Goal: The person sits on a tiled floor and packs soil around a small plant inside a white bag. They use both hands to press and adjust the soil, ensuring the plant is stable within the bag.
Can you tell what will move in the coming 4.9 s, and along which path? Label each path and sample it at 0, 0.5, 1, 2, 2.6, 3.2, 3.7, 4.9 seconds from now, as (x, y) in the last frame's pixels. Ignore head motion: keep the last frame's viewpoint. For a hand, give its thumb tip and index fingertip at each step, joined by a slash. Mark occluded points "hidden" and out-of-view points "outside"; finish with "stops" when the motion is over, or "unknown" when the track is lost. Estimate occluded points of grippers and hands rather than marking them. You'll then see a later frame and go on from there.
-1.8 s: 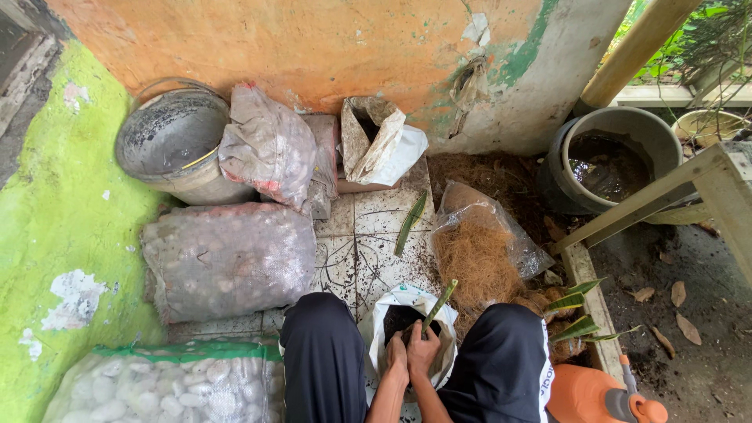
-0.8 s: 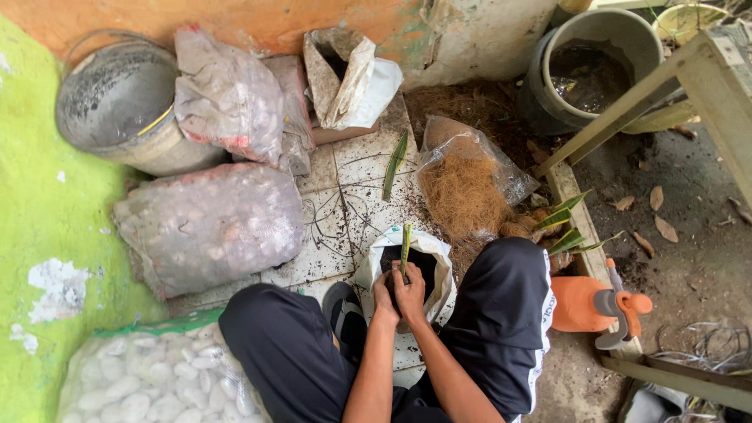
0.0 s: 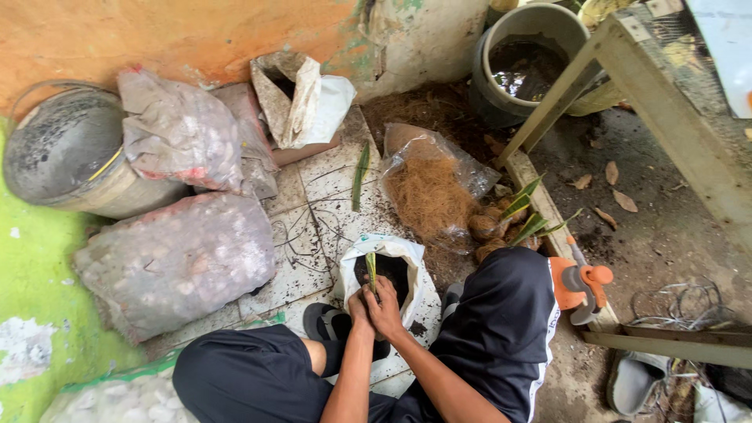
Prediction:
snake plant cutting with soil ball: (372, 284) (392, 282) (391, 281) (376, 290) (393, 296) (393, 308) (398, 301) (388, 281)
left hand: (363, 273)/(377, 267) (375, 270)/(388, 270) (373, 269)/(387, 270) (364, 268)/(376, 263) (374, 271)/(388, 271) (374, 274)/(384, 275) (376, 282)/(389, 278) (363, 269)/(384, 265)
right hand: (364, 286)/(364, 274) (383, 276)/(379, 270) (384, 276)/(381, 270) (369, 290)/(369, 281) (380, 280)/(379, 273) (384, 286)/(374, 285) (390, 280)/(379, 282) (386, 275)/(380, 266)

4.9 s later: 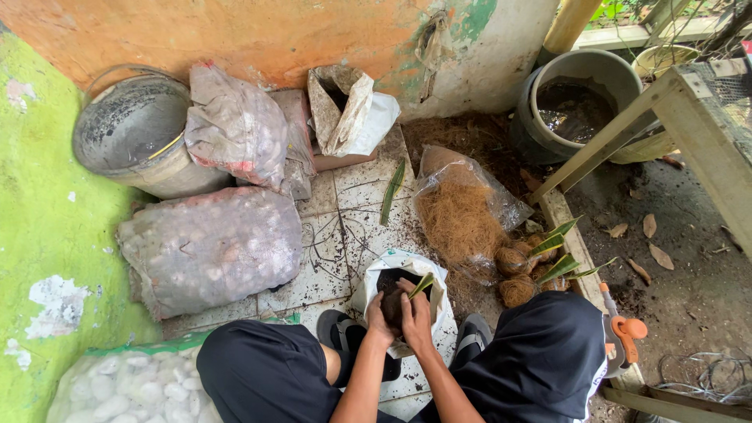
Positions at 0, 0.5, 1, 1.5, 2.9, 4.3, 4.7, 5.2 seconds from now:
snake plant cutting with soil ball: (405, 300) (400, 304) (409, 317) (406, 328) (416, 316) (410, 303) stops
left hand: (382, 284)/(403, 283) (383, 283)/(403, 280) (390, 282)/(403, 283) (389, 286)/(402, 289) (397, 288)/(406, 296) (397, 282)/(413, 279) (404, 287)/(414, 293) (399, 289)/(410, 291)
right hand: (405, 294)/(400, 283) (393, 301)/(392, 293) (390, 299)/(390, 295) (390, 307)/(391, 307) (405, 295)/(403, 300) (387, 302)/(398, 291) (404, 295)/(404, 297) (401, 293)/(402, 297)

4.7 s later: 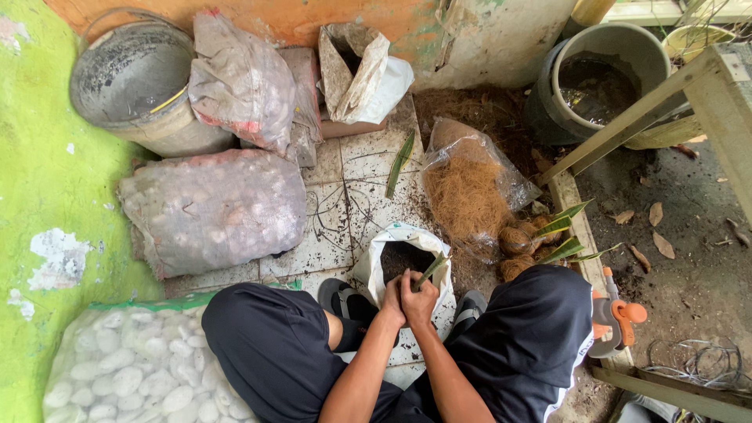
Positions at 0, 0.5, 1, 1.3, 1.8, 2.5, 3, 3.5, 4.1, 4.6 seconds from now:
snake plant cutting with soil ball: (417, 283) (415, 281) (410, 270) (415, 264) (416, 266) (394, 271) (418, 270) (424, 278) (437, 279) (435, 272)
left hand: (406, 260)/(416, 267) (401, 263)/(413, 265) (386, 258)/(402, 256) (382, 257)/(403, 251) (390, 254)/(404, 253) (387, 252)/(391, 265) (388, 251)/(407, 262) (398, 252)/(399, 243) (424, 294)/(415, 257) (412, 264)/(424, 257)
right hand: (406, 269)/(406, 270) (404, 266)/(404, 270) (403, 262)/(410, 253) (401, 261)/(410, 255) (411, 255)/(412, 258) (398, 264)/(410, 253) (424, 259)/(404, 267) (418, 262)/(414, 270) (434, 262)/(426, 267) (435, 257)/(426, 262)

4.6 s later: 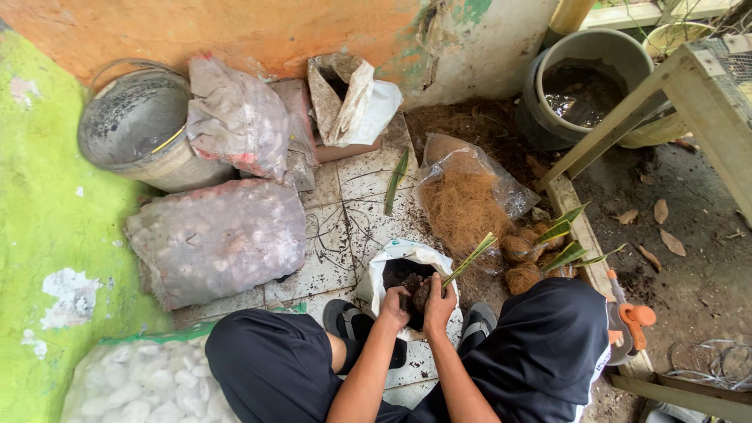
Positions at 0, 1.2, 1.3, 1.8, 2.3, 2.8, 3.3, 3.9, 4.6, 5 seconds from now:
snake plant cutting with soil ball: (437, 286) (410, 288) (412, 286) (419, 287) (410, 288) (409, 289) (411, 291) (403, 295) stops
left hand: (414, 279)/(425, 271) (398, 278)/(416, 269) (403, 272)/(421, 269) (406, 271)/(418, 273) (402, 273)/(419, 274) (401, 268)/(415, 270) (408, 275)/(429, 276) (402, 271)/(426, 274) (403, 276)/(422, 271) (402, 278)/(420, 274)
right hand: (436, 270)/(428, 276) (399, 278)/(403, 277) (402, 275)/(407, 274) (410, 275)/(413, 274) (401, 278)/(405, 275) (398, 280)/(404, 276) (404, 279)/(408, 284) (399, 284)/(402, 284) stops

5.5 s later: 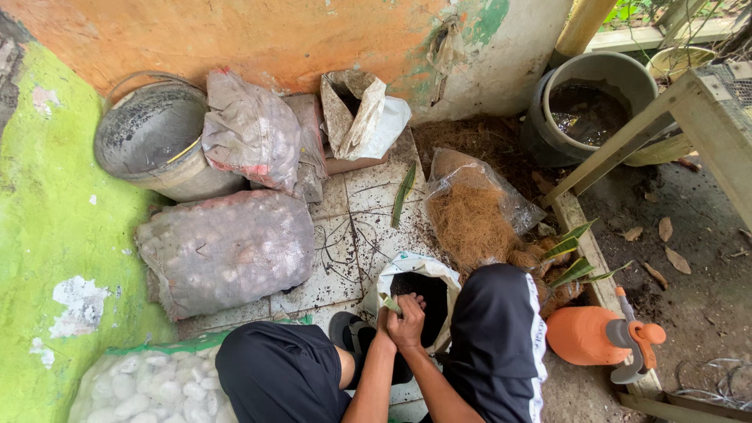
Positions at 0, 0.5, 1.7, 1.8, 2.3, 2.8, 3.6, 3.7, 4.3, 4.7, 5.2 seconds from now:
snake plant cutting with soil ball: (397, 313) (408, 304) (427, 296) (421, 297) (415, 303) (426, 305) (416, 297) (419, 297) (427, 305) (405, 307) (425, 298)
left hand: (397, 286)/(419, 283) (396, 289)/(412, 287) (409, 286)/(422, 285) (404, 284)/(418, 285) (402, 282)/(418, 284) (415, 285)/(431, 282) (399, 286)/(423, 283) (401, 286)/(422, 286) (414, 288)/(426, 288) (402, 281)/(413, 280) (401, 284)/(425, 277)
right hand: (393, 297)/(395, 298) (402, 286)/(400, 293) (431, 286)/(422, 286) (416, 289)/(415, 288) (407, 298)/(409, 297) (419, 295)/(419, 292) (408, 289)/(407, 291) (410, 291)/(410, 291) (420, 296)/(419, 294) (399, 299)/(400, 291) (424, 286)/(421, 285)

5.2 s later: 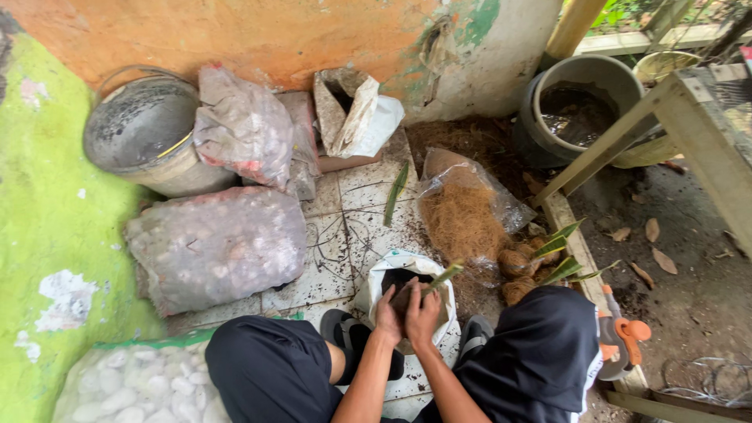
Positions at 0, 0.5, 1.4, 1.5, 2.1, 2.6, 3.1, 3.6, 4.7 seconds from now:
left hand: (392, 281)/(416, 275) (394, 277)/(416, 277) (404, 280)/(415, 283) (405, 282)/(414, 284) (390, 272)/(415, 271) (389, 275)/(405, 272) (393, 276)/(404, 276) (399, 282)/(402, 278) (410, 290)/(428, 288)
right hand: (416, 283)/(412, 282) (417, 283)/(410, 281) (404, 287)/(404, 279) (409, 286)/(406, 276) (424, 282)/(413, 278) (418, 284)/(407, 284) (427, 281)/(409, 283) (439, 283)/(420, 282) (433, 283)/(413, 286)

